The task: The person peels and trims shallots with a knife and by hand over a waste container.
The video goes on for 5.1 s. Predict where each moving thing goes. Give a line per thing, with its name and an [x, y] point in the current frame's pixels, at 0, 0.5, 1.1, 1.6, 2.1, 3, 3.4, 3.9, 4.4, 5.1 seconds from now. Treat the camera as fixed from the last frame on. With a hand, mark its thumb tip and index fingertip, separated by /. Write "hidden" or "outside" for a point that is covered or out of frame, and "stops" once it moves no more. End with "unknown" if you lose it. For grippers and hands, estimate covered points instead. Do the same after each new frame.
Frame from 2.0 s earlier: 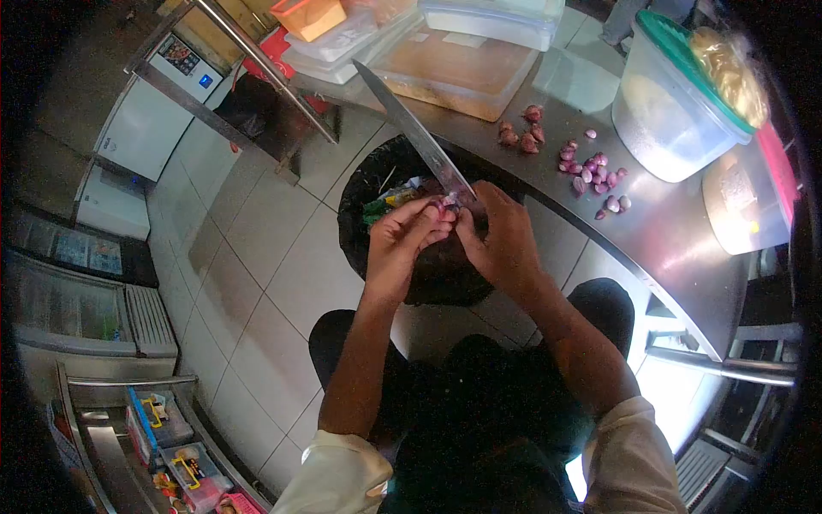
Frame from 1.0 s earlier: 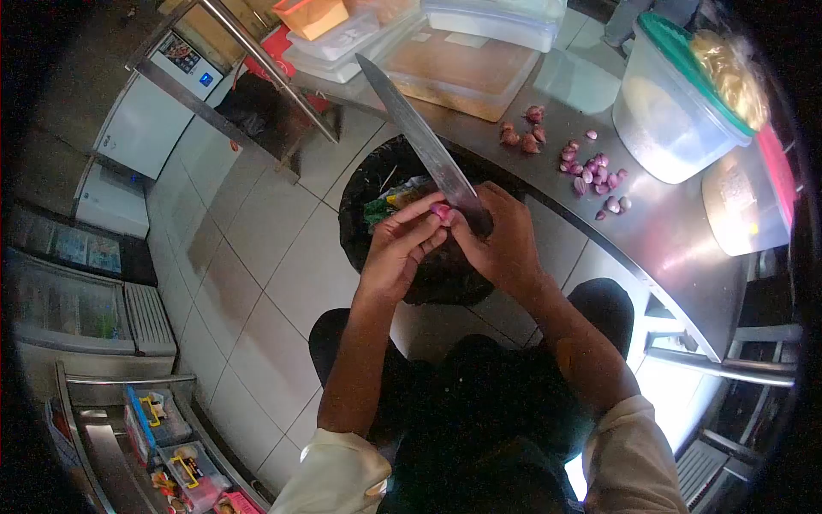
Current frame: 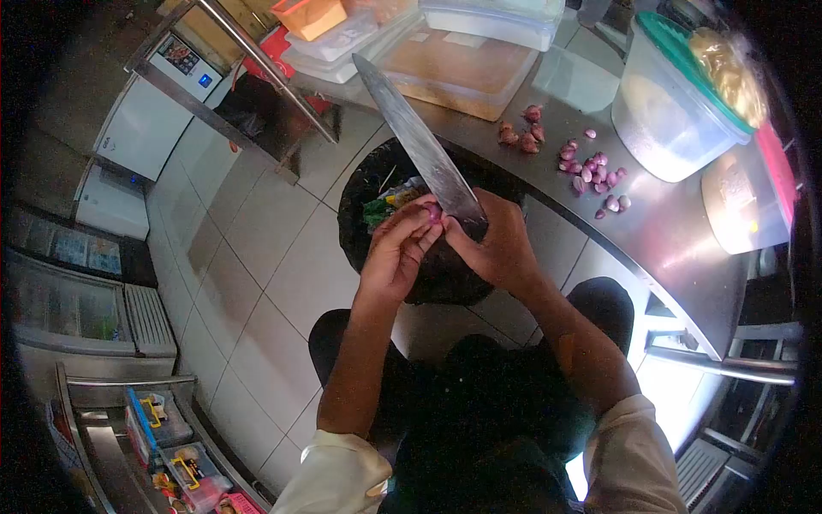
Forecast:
large kitchen knife: [430, 159] [447, 164] [419, 201] [406, 178] [421, 172] [450, 160] [427, 159] [426, 167] [458, 152] [481, 152]
small purple shallot: [432, 213] [416, 208] hidden hidden hidden hidden hidden hidden hidden hidden
small purple shallot: [532, 113] [532, 113] [532, 113] [539, 108] [547, 85] [438, 210] [434, 207] [448, 213] [449, 207] [442, 200]
left hand: [421, 212]/[430, 194] [404, 200]/[413, 188] [600, 155]/[599, 147] [554, 99]/[549, 95] [571, 85]/[572, 78] [436, 215]/[435, 191] [429, 206]/[429, 188] [443, 216]/[440, 199] [436, 204]/[443, 192] [440, 206]/[441, 185]
right hand: [448, 220]/[462, 191] [463, 217]/[475, 196] [441, 248]/[448, 209] [452, 235]/[455, 218] [468, 227]/[467, 214] [457, 213]/[467, 197] [462, 219]/[467, 199] [456, 221]/[461, 202] [464, 211]/[468, 195] [469, 200]/[476, 192]

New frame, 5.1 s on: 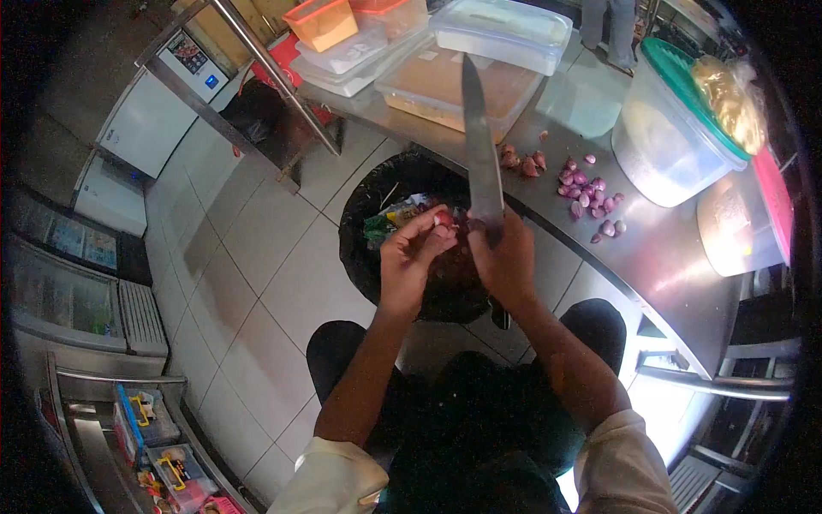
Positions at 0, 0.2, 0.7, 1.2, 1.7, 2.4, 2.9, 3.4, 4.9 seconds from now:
large kitchen knife: [484, 175] [471, 177] [448, 181] [452, 181] [468, 175] [458, 181] [455, 182] [464, 187] [476, 186]
small purple shallot: [443, 220] [441, 223] [451, 234] [450, 233] [453, 233] [450, 236] [428, 235] [449, 237] [432, 237]
left hand: [442, 227]/[443, 205] [436, 225]/[441, 206] [448, 238]/[438, 206] [450, 240]/[445, 218] [446, 235]/[447, 221] [436, 227]/[444, 227] [416, 220]/[426, 218] [439, 229]/[450, 227] [425, 192]/[447, 204]
right hand: [470, 222]/[477, 214] [475, 220]/[486, 222] [459, 232]/[474, 218] [459, 233]/[471, 213] [457, 235]/[465, 221] [456, 240]/[460, 228] [456, 238]/[462, 223] [454, 237]/[458, 224] [477, 219]/[481, 206]

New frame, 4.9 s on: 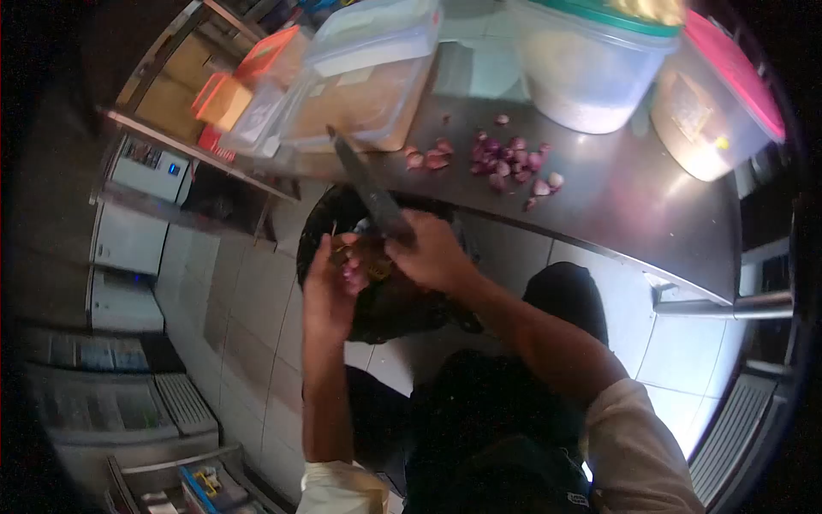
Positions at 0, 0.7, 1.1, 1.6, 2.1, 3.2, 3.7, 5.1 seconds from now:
large kitchen knife: [379, 206] [352, 225] [364, 210] [358, 212] [351, 208] [357, 202] [361, 199] [330, 231]
small purple shallot: [351, 271] [363, 258] [361, 256] [366, 258] [361, 262] stops
left hand: [325, 236]/[352, 237] [352, 264]/[358, 245] [356, 263]/[364, 247] [359, 265]/[361, 241] [348, 261]/[354, 253] stops
right hand: [389, 238]/[394, 222] [361, 267]/[371, 256] [363, 253]/[373, 256] [365, 256]/[377, 246] [359, 261]/[369, 252] [363, 258]/[371, 245] [363, 252]/[374, 242] [374, 264]/[368, 246]

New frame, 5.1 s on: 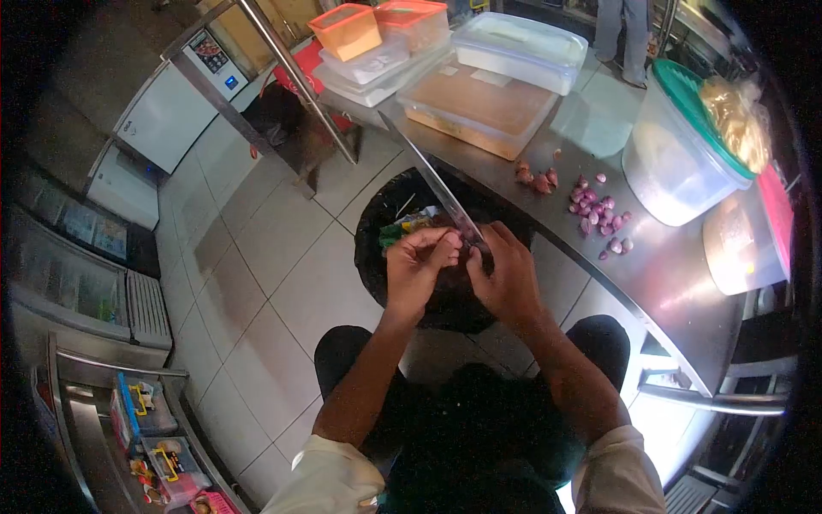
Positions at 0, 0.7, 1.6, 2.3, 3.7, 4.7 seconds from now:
large kitchen knife: [447, 200] [461, 202] [474, 200] [458, 205] [468, 197] [473, 185]

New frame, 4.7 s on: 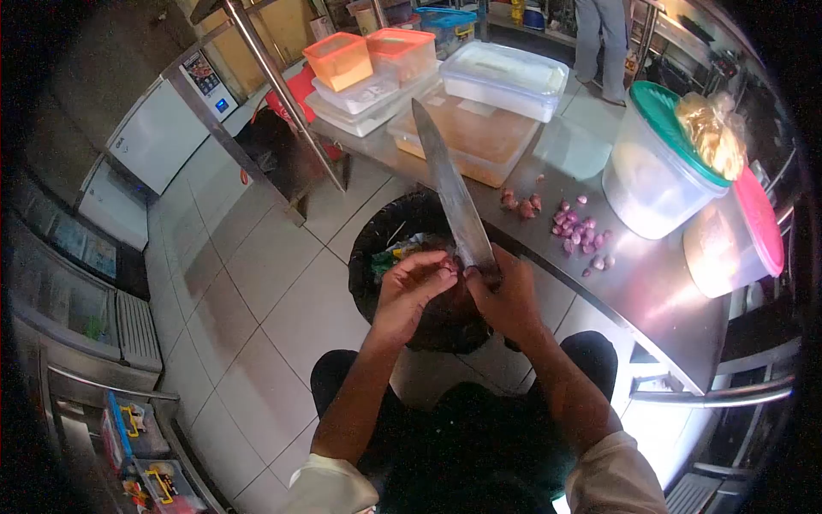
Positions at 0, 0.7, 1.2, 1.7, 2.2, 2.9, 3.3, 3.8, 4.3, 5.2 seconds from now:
large kitchen knife: [462, 213] [461, 217] [468, 214] [473, 213] [484, 212] [465, 217] [440, 229] [449, 220] [444, 227] [474, 210]
left hand: [444, 270]/[444, 253] [455, 276]/[455, 257] [453, 271]/[457, 268] [452, 270]/[455, 255] [454, 271]/[458, 254] [442, 265]/[444, 251] [442, 268]/[443, 259] [446, 268]/[449, 257] [443, 269]/[446, 255] [444, 265]/[455, 251]

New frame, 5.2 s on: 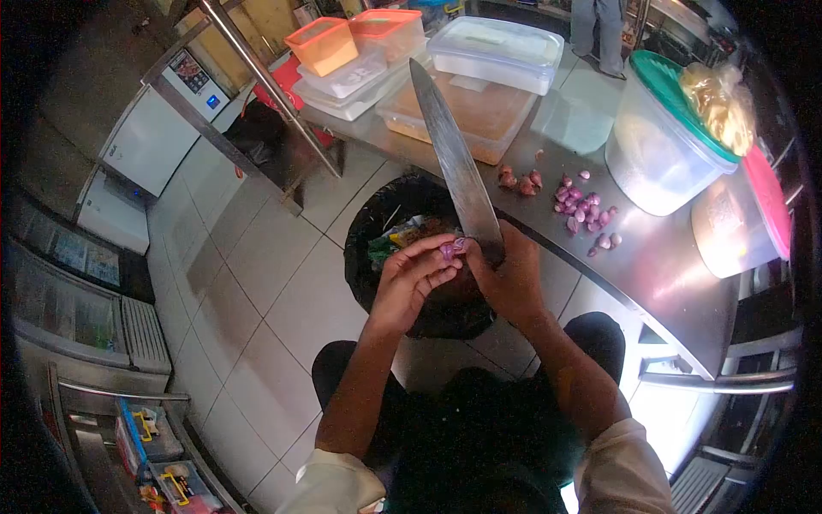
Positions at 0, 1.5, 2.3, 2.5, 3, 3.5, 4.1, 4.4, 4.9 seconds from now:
large kitchen knife: [469, 190] [439, 205] [435, 212] [432, 213] [453, 205] [411, 226] [406, 216] [402, 219] [412, 213]
reddish unpeeled shallot: hidden hidden hidden hidden [510, 181] [510, 181] [522, 182] [528, 183] [564, 168]
left hand: [440, 250]/[451, 234] [443, 257]/[442, 241] [446, 258]/[445, 244] [448, 261]/[447, 246] [442, 255]/[442, 239] [555, 227]/[549, 214] [567, 162]/[556, 165] [524, 180]/[518, 174] [557, 168]/[557, 156]
right hand: [469, 241]/[479, 230] [465, 257]/[474, 243] [463, 257]/[470, 244] [462, 259]/[471, 248] [465, 252]/[482, 250] [439, 272]/[442, 254] [444, 277]/[451, 264] [441, 277]/[450, 269] [446, 268]/[456, 254]

